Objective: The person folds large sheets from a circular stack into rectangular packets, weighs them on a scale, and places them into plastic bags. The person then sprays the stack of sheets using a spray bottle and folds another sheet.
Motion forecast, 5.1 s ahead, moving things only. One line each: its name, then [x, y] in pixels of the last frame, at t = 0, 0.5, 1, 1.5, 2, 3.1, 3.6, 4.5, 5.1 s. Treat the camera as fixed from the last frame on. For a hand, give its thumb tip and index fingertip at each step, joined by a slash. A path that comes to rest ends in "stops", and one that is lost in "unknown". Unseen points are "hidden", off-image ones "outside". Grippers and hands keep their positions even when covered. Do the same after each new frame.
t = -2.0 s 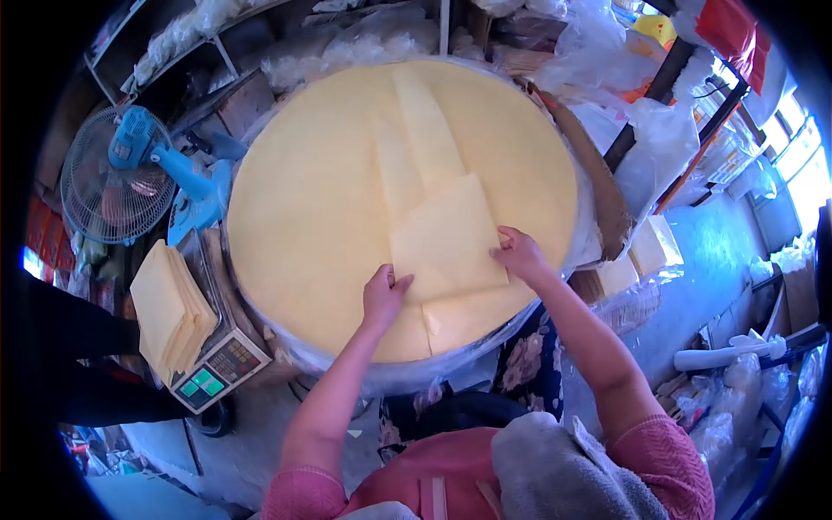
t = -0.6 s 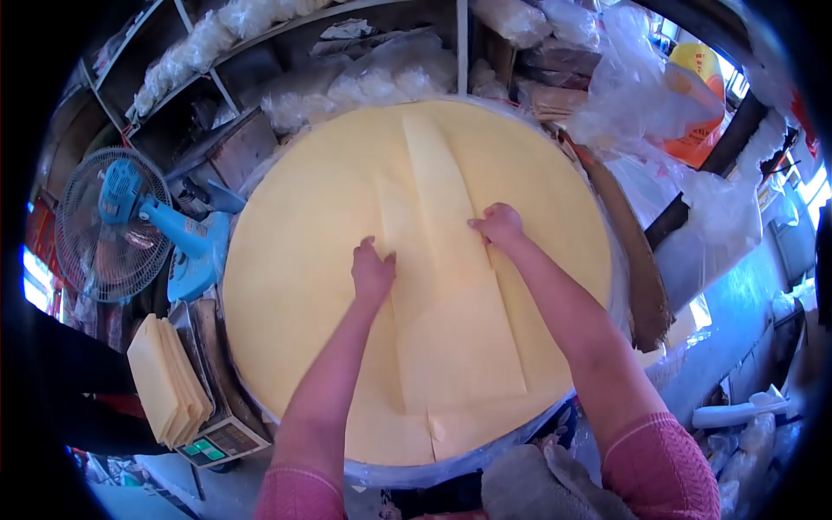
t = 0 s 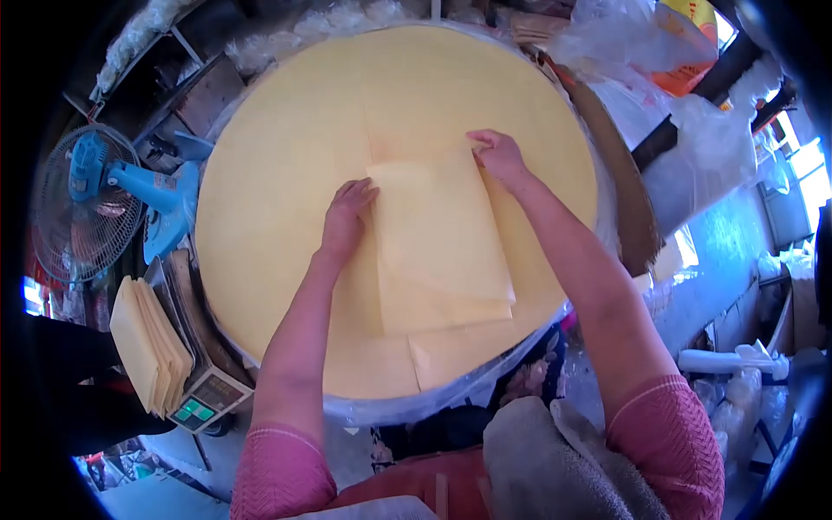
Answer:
large thin yellow sheet: [437, 240] [432, 236] [433, 239] [450, 258] [435, 252] [442, 305] [168, 339] [122, 349] [125, 347]
left hand: [359, 205]/[373, 187] [428, 298]/[415, 261] [407, 329]/[418, 290] [380, 320]/[374, 294] [386, 296]/[363, 268] [407, 366]/[366, 331] [180, 422]/[147, 386] [125, 392]/[102, 390] unknown
right hand: [476, 150]/[474, 141] [472, 255]/[485, 215] [496, 270]/[473, 250] [491, 287]/[493, 273] [477, 273]/[495, 253] [455, 313]/[462, 285] [245, 382]/[249, 318] [462, 372]/[460, 353] [505, 403]/[496, 392]

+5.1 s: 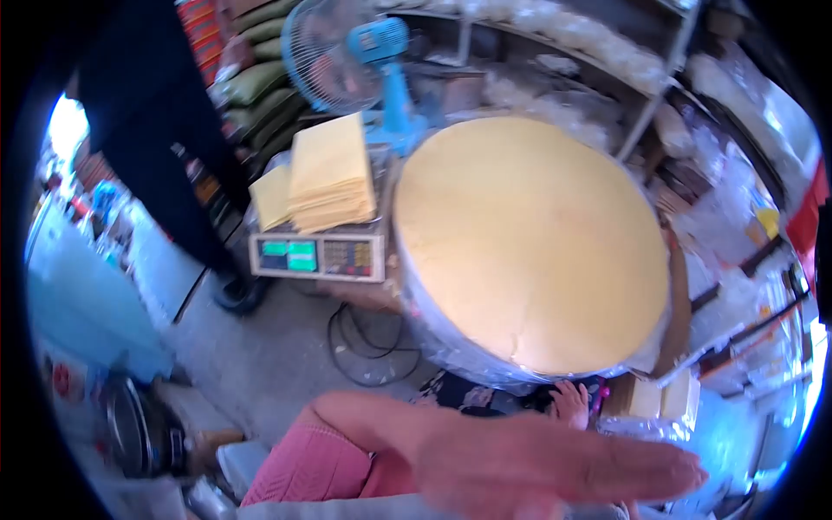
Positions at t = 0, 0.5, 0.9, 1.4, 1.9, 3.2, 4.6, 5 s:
large thin yellow sheet: [533, 234] [533, 234] [533, 234] [533, 234] [537, 250] [539, 245] [565, 234] [586, 222]
right hand: [555, 405]/[555, 393] [556, 411]/[558, 400] [567, 405]/[564, 399] [539, 365]/[543, 355] [535, 361]/[536, 360] [559, 330]/[574, 310] [665, 211]/[666, 212] [700, 210]/[698, 214]

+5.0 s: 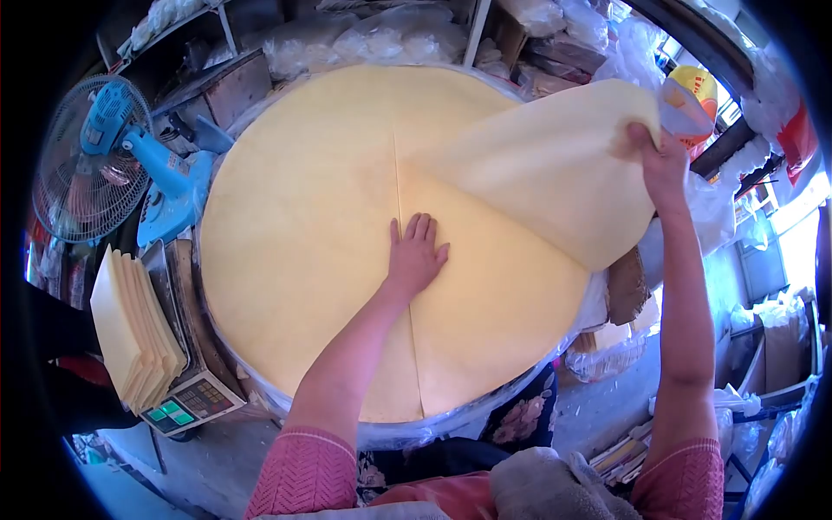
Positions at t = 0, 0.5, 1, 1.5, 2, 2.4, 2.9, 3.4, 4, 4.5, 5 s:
large thin yellow sheet: [449, 169] [486, 151] [398, 100] [430, 224] [409, 220] [404, 213] [432, 203] [381, 188] [217, 164] [420, 182] [441, 220]
left hand: [443, 244]/[429, 220] [486, 220]/[477, 200] [515, 242]/[515, 218] [530, 341]/[525, 315] [361, 309]/[349, 281] [326, 213]/[323, 202] [473, 102]/[464, 104] [413, 70]/[410, 72] outside [450, 278]/[467, 256] [334, 292]/[354, 263]
right hand: [630, 123]/[624, 126] [683, 131]/[682, 133] [429, 59]/[417, 31] [615, 182]/[584, 173] [481, 114]/[481, 112] [396, 152]/[393, 135] [510, 132]/[521, 113] [501, 160]/[509, 144] [500, 161]/[507, 144] [585, 185]/[552, 168] [563, 317]/[572, 270]

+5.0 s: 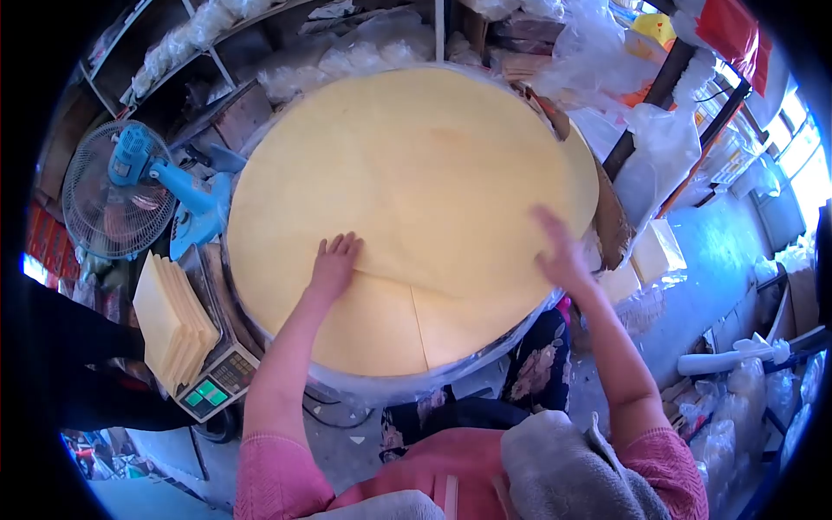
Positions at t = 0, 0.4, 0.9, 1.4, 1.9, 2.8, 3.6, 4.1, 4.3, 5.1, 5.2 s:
large thin yellow sheet: [429, 195] [394, 211] [389, 191] [390, 190] [402, 167] [397, 217] [390, 217] [393, 221] [404, 220] [416, 223] [418, 219]
left hand: [343, 266]/[356, 239] [313, 299]/[316, 291] [355, 258]/[343, 228] [327, 260]/[318, 237] [303, 184]/[307, 164] [281, 209]/[284, 200] unknown
right hand: [539, 256]/[536, 210] [500, 294]/[496, 279] [488, 234]/[496, 237] [483, 247]/[476, 225] [519, 163]/[511, 143] [545, 204]/[516, 188] [425, 208]/[411, 183] [422, 200]/[411, 183] [493, 186]/[487, 173] [464, 282]/[453, 258] [477, 276]/[457, 257]

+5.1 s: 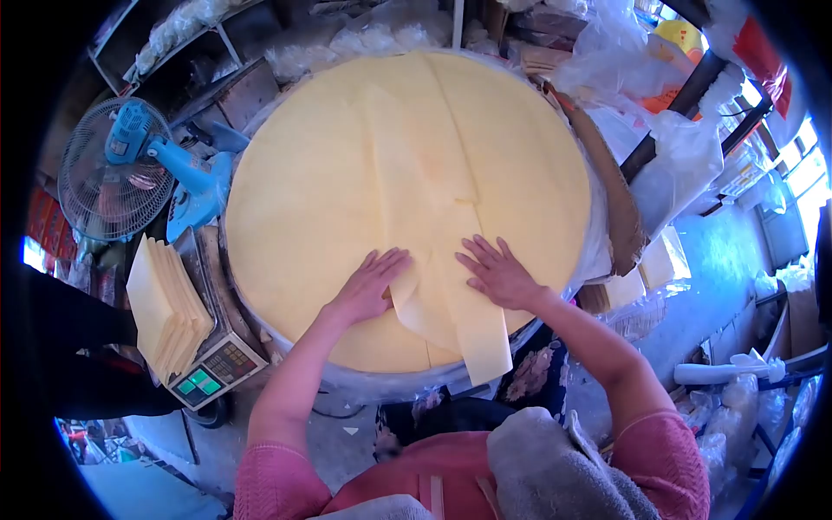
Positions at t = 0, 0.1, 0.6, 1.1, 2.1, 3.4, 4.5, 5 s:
large thin yellow sheet: [426, 214] [429, 210] [432, 187] [419, 204] [407, 217] [418, 241] [416, 273] [414, 246]
left hand: [395, 294]/[409, 259] [397, 280]/[410, 252] [405, 246]/[400, 255] [396, 261]/[391, 273] [383, 289]/[366, 277] [360, 239]/[362, 215] [377, 338]/[394, 311] [373, 271]/[366, 269]
right hand: [473, 280]/[462, 254] [487, 274]/[467, 252] [485, 232]/[493, 234] [471, 223]/[484, 217] [431, 244]/[446, 213] [468, 195]/[474, 179] [476, 306]/[455, 288] [459, 244]/[475, 254]

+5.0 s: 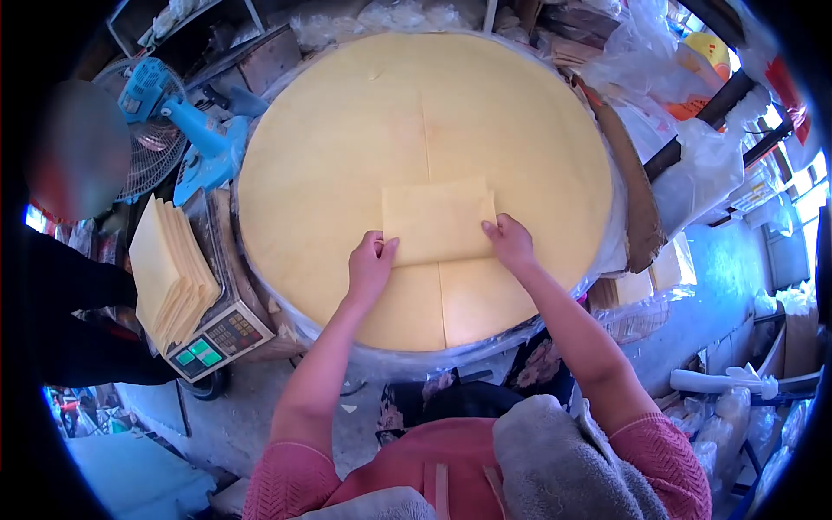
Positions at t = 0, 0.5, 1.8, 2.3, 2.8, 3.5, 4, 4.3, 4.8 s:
large thin yellow sheet: [439, 222] [441, 228] [287, 323] [311, 313] [325, 317] [142, 267] [143, 270] [143, 271] [154, 271]
left hand: [395, 244]/[387, 242] [439, 225]/[423, 192] [272, 380]/[251, 316] [288, 352]/[279, 314] [313, 366]/[295, 333] [141, 298]/[133, 282] [110, 318]/[117, 315] [136, 281]/[151, 279] [156, 280]/[165, 279]
right hand: [484, 224]/[499, 235] [454, 214]/[450, 180] [332, 278]/[295, 245] [338, 288]/[336, 291] [364, 285]/[361, 298] [435, 308]/[428, 301] [451, 311]/[443, 305] [453, 314]/[445, 309] [473, 324]/[466, 317]

